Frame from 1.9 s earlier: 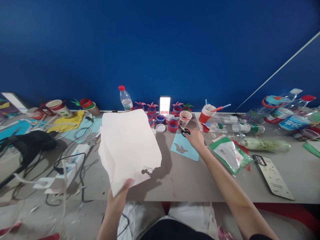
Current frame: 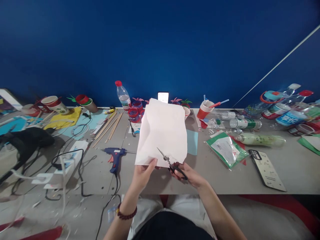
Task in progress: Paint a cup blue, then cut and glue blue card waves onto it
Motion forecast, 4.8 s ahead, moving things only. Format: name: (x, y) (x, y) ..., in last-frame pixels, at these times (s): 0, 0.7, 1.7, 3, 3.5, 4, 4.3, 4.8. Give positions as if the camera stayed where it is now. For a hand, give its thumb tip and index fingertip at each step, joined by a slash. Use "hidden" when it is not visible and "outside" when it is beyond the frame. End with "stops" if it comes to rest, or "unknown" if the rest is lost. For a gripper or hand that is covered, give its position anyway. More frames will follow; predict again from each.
white paper sheet: (162, 132) (162, 131) (169, 134) (173, 135) (174, 135) (175, 134) stops
black-handled scissors: (171, 165) (171, 164) (171, 166) (165, 166) (167, 166) (167, 167) (168, 165) (168, 165)
left hand: (157, 159)/(157, 158) (159, 158)/(158, 156) (157, 157)/(158, 153) (158, 153)/(154, 164) (162, 154)/(156, 164) (162, 154)/(156, 166) stops
right hand: (173, 171)/(171, 171) (172, 169)/(171, 169) (171, 173)/(170, 169) (165, 169)/(160, 175) (166, 172)/(166, 175) (165, 172)/(166, 176) (170, 167)/(165, 177) (169, 166)/(164, 179)

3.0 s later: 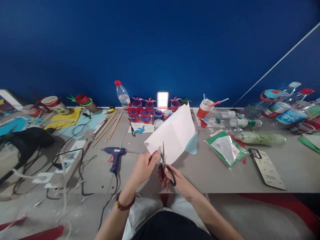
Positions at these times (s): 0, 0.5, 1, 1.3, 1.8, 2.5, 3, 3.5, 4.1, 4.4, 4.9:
white paper sheet: (172, 135) (173, 134) (175, 133) (175, 132) (175, 132) (175, 138) (179, 137) (182, 140) (187, 142) stops
black-handled scissors: (165, 165) (167, 165) (167, 166) (167, 164) (167, 164) (168, 165) (170, 164) (170, 166) (171, 167) (171, 168) (171, 163)
left hand: (158, 153)/(153, 163) (161, 153)/(156, 164) (162, 153)/(155, 165) (164, 151)/(157, 164) (164, 152)/(156, 164) (163, 153)/(158, 165) (164, 153)/(159, 164) (165, 153)/(156, 163) (167, 154)/(158, 164) (167, 155)/(157, 163) (165, 150)/(163, 161)
right hand: (164, 168)/(160, 174) (165, 171)/(165, 174) (165, 171)/(166, 175) (169, 166)/(165, 176) (169, 165)/(163, 178) (167, 166)/(162, 178) (167, 167)/(169, 179) (166, 170)/(172, 178) (168, 170)/(171, 177) (168, 171)/(174, 178) (168, 166)/(170, 175)

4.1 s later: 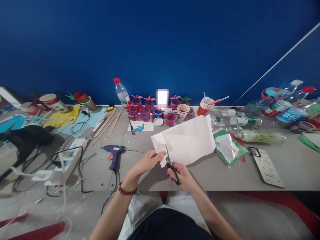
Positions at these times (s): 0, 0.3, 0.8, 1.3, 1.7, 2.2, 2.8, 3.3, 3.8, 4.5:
white paper sheet: (186, 140) (187, 143) (185, 142) (189, 146) (190, 150) (192, 149) (196, 154) (195, 156) (189, 168) (184, 178)
black-handled scissors: (170, 165) (170, 166) (170, 161) (173, 160) (172, 161) (172, 160) (174, 159) (172, 159) (175, 160) (175, 157)
left hand: (166, 152)/(157, 162) (167, 153)/(156, 161) (164, 149)/(162, 159) (165, 148)/(160, 158) (164, 148)/(159, 157) (165, 149)/(160, 158) (167, 148)/(159, 157) (162, 148)/(159, 158) (165, 147)/(160, 156) (169, 150)/(169, 155)
right hand: (167, 168)/(170, 175) (167, 169)/(173, 176) (167, 164)/(169, 173) (173, 162)/(172, 175) (172, 162)/(171, 176) (172, 163)/(171, 172) (172, 165)/(175, 173) (168, 163)/(172, 171) (172, 165)/(178, 173) (175, 159)/(176, 167)

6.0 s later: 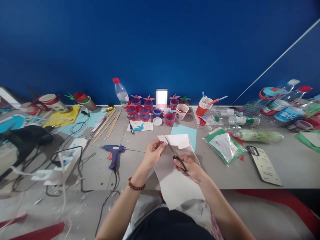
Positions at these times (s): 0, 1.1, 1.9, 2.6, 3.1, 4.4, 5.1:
white paper sheet: (179, 175) (175, 174) (162, 181) (163, 180) (163, 179) (164, 179) (166, 178)
black-handled scissors: (175, 155) (174, 155) (189, 156) (188, 156) (184, 156) stops
right hand: (172, 159)/(176, 167) (171, 157)/(173, 166) (189, 161)/(197, 167) (189, 155)/(196, 166) (185, 158)/(190, 166) (181, 160)/(186, 169) (182, 159)/(186, 166)

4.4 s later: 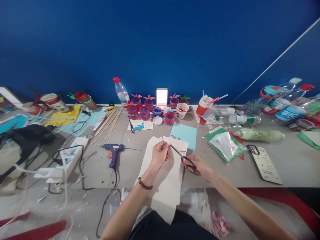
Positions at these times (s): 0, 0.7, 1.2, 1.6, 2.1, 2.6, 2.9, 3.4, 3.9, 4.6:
black-handled scissors: (182, 157) (183, 155) (181, 155) (182, 155) (179, 156) (178, 156) (177, 155) (175, 154) (178, 155) (178, 153)
left hand: (170, 143)/(169, 149) (170, 143)/(168, 148) (170, 144)/(168, 150) (170, 144)/(168, 149) (172, 145)/(169, 151) (173, 146)/(171, 152) (172, 147)/(169, 153) (172, 145)/(169, 151) (174, 147)/(169, 152) (177, 146)/(173, 153)
right hand: (181, 159)/(186, 167) (182, 158)/(186, 164) (181, 158)/(183, 165) (180, 158)/(183, 164) (179, 157)/(181, 166) (177, 156)/(177, 165) (177, 158)/(176, 165) (174, 155)/(174, 165) (178, 156)/(181, 166) (177, 153)/(179, 164)

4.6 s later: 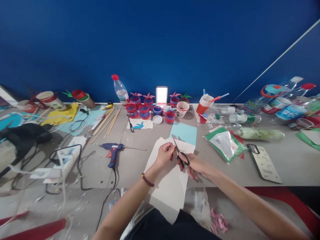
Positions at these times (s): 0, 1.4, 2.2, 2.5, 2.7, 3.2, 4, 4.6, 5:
black-handled scissors: (178, 153) (183, 151) (183, 148) (185, 146) (185, 147) (185, 148) (183, 148) stops
right hand: (178, 152)/(179, 163) (180, 155)/(188, 161) (180, 152)/(188, 158) (183, 152)/(192, 155) (183, 151)/(193, 153) (183, 153)/(193, 156) (181, 152)/(193, 154) (183, 151)/(194, 152) (184, 151)/(194, 151)

